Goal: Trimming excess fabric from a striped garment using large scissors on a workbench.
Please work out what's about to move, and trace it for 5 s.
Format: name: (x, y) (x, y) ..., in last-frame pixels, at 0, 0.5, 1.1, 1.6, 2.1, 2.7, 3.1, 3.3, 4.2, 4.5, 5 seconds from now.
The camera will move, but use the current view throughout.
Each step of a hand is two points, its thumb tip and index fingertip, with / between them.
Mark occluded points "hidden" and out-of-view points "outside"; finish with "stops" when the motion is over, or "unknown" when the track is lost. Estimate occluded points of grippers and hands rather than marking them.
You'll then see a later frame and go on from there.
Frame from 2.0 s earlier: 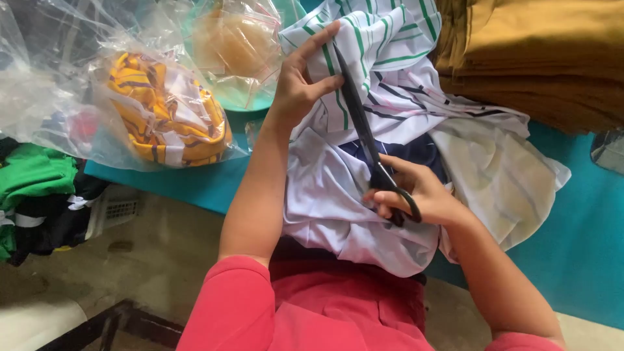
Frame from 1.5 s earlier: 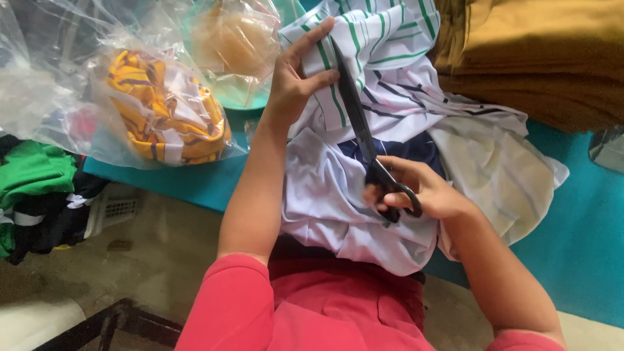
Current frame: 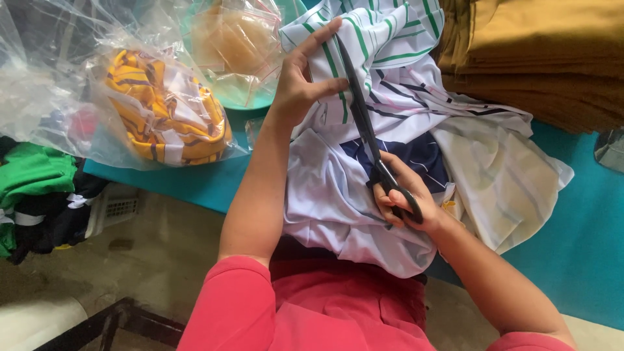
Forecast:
left hand: (351, 84)/(339, 25) (358, 92)/(337, 20) (364, 95)/(344, 22) (364, 97)/(344, 22) (340, 62)/(336, 24) (328, 47)/(334, 13) (319, 45)/(327, 24) (319, 48)/(326, 27) (357, 92)/(344, 29) (358, 93)/(340, 26) (358, 93)/(340, 24)
right hand: (392, 194)/(368, 154) (391, 194)/(370, 154) (387, 194)/(373, 152) (375, 189)/(371, 153) (376, 191)/(371, 151) (375, 192)/(368, 156) (376, 193)/(367, 157) (376, 192)/(367, 157) (379, 196)/(367, 157) (374, 192)/(366, 159) (373, 191)/(368, 157)

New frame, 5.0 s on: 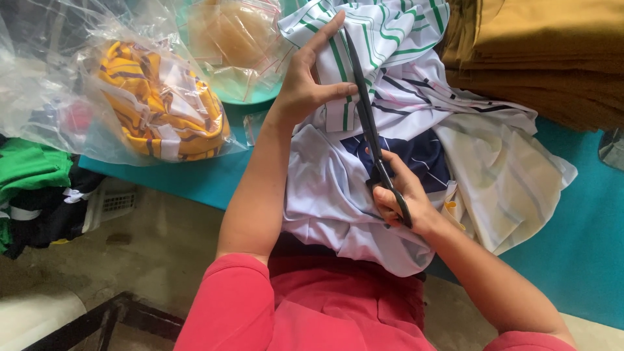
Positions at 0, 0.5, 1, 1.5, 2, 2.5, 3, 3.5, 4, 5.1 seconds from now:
left hand: (360, 89)/(342, 16) (348, 61)/(342, 16) (349, 77)/(342, 18) (363, 90)/(347, 18) (362, 90)/(346, 16) (345, 60)/(341, 19) (359, 88)/(339, 21) (366, 95)/(345, 14) (369, 94)/(348, 13) (334, 47)/(340, 25)

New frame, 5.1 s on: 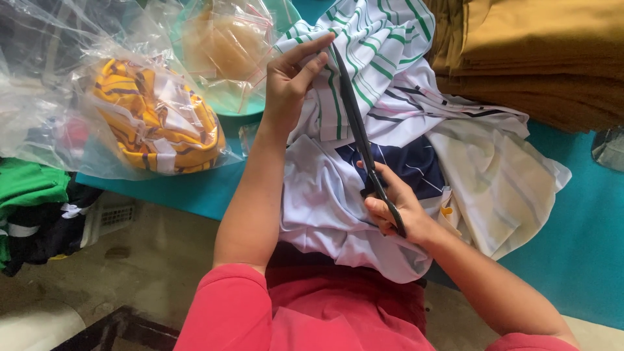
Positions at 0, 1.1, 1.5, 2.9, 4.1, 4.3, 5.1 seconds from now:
left hand: (324, 58)/(329, 37) (354, 97)/(338, 28) (358, 106)/(342, 30) (359, 112)/(338, 27) (344, 85)/(330, 26) (354, 92)/(335, 26) (356, 102)/(339, 28)

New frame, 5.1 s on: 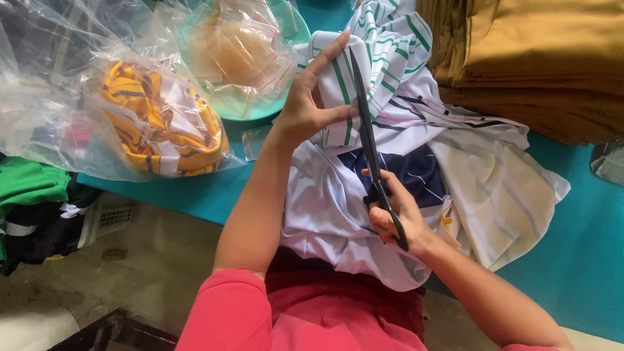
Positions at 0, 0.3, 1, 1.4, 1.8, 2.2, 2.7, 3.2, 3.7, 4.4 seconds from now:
left hand: (361, 110)/(346, 38) (361, 113)/(345, 38) (344, 81)/(342, 43) (353, 98)/(341, 40) (361, 108)/(346, 39) (360, 110)/(345, 39) (357, 103)/(344, 38) (346, 88)/(340, 39) (357, 104)/(344, 39) (352, 89)/(344, 38)

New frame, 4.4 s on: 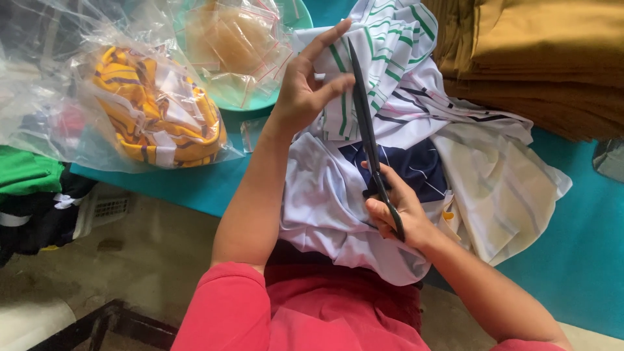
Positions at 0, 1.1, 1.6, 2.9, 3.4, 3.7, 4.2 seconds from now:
left hand: (355, 80)/(348, 25) (358, 96)/(347, 33) (356, 85)/(351, 30) (361, 96)/(349, 32) (362, 99)/(350, 27) (345, 72)/(342, 30) (358, 91)/(346, 24)

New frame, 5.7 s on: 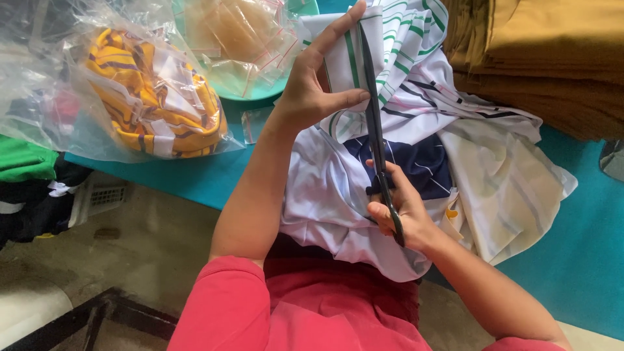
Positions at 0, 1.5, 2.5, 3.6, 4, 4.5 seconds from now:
large black scissors: (376, 139) (386, 136) (392, 135) stops
white garment with green stripes: (373, 52) (372, 59) (379, 63) stops
left hand: (372, 93)/(358, 11) (364, 51)/(347, 81) (377, 62)/(385, 53) (378, 69)/(390, 60) (378, 73)/(391, 69) (377, 74)/(391, 67)
right hand: (369, 207)/(368, 167) (384, 206)/(374, 162) stops

